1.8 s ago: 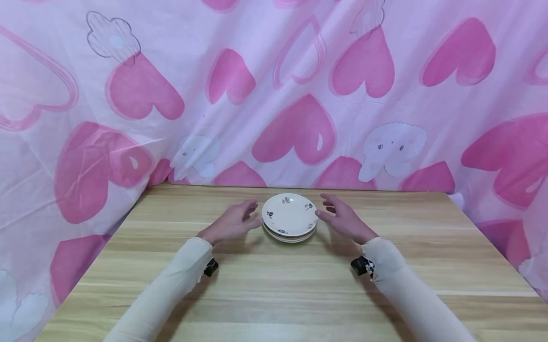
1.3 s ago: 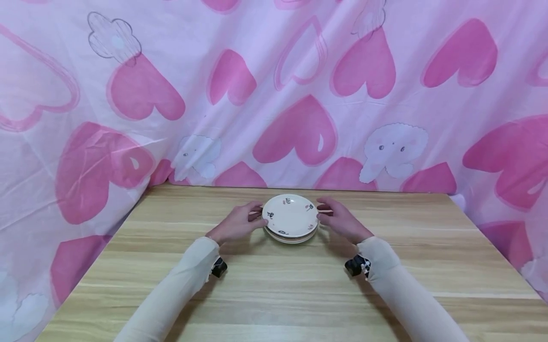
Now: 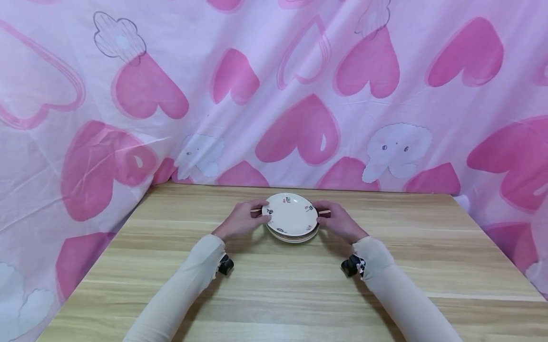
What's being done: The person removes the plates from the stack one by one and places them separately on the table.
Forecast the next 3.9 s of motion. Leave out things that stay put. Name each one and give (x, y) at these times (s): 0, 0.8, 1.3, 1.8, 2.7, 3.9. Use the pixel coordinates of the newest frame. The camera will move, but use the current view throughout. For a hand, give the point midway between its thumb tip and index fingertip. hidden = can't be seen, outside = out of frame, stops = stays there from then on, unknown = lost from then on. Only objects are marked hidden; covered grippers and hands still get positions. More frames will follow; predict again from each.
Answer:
white plate with small motifs: (289, 214) (283, 211) (275, 207) (265, 205) (247, 205) (233, 211)
left hand: (271, 212) (267, 210) (259, 205) (247, 205) (228, 204) (216, 209)

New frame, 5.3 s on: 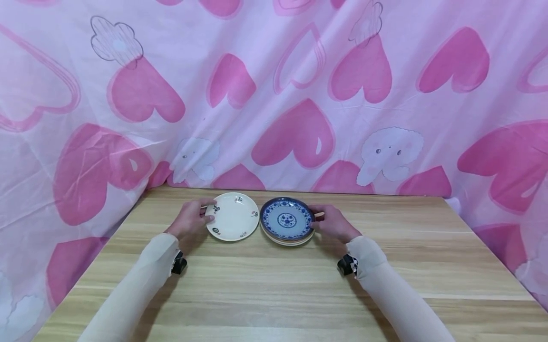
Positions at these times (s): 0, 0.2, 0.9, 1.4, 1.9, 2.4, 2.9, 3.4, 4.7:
left hand: (213, 211) (215, 211) (215, 212) (215, 210) (215, 210) (211, 206) (222, 206) (241, 208) (259, 215)

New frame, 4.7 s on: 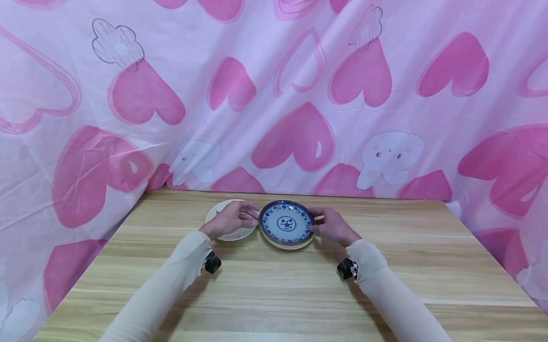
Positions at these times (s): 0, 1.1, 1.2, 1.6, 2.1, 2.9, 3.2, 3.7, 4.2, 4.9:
blue floral plate: (286, 222) (280, 224) (279, 224) (279, 223) (279, 222) (275, 222) (273, 223) (264, 225) (257, 230) (242, 243)
left hand: (258, 218) (261, 219) (261, 220) (259, 220) (257, 220) (253, 221) (250, 221) (241, 222) (232, 226) (217, 237)

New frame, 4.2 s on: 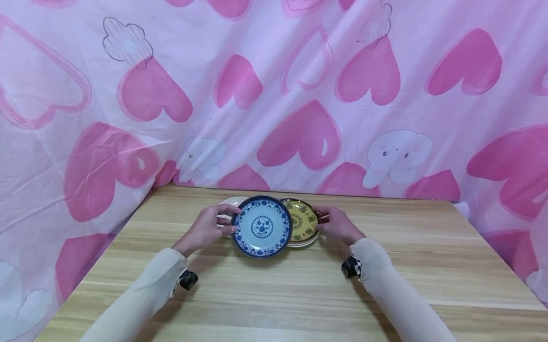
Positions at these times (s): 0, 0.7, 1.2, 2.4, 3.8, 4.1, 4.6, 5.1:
blue floral plate: (262, 227) (247, 240) (239, 252) (229, 270) (223, 271) stops
left hand: (238, 223) (223, 233) (215, 243) (209, 256) (205, 257) (204, 256) (203, 250) (213, 239)

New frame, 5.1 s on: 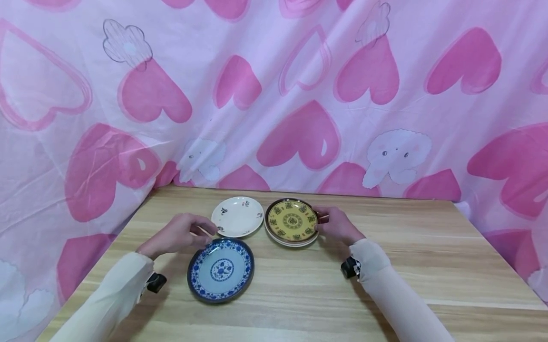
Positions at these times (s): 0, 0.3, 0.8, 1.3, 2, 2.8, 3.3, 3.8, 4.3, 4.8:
yellow patterned plate with dark rim: (292, 220) (292, 220) (292, 220) (292, 220) (291, 221) (288, 222) (288, 223) (286, 223) (289, 225) (288, 236)
left hand: (213, 239) (221, 232) (234, 218) (250, 215) (264, 215) (269, 220) (268, 223) (266, 222) (268, 222) (267, 227)

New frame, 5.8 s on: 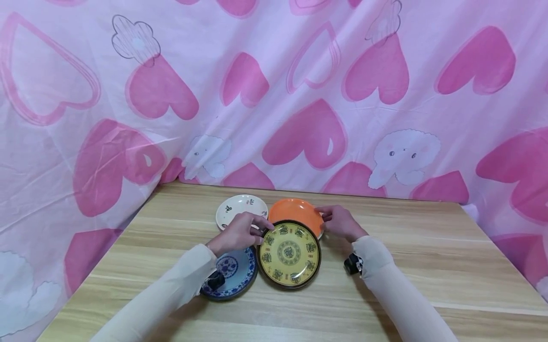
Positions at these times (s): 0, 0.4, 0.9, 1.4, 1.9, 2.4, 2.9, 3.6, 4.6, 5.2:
yellow patterned plate with dark rim: (289, 254) (291, 264) (292, 275) (293, 283) stops
left hand: (268, 239) (271, 247) (274, 255) (274, 263) (272, 263) (272, 262) (272, 262) (272, 261) (270, 250) (266, 233)

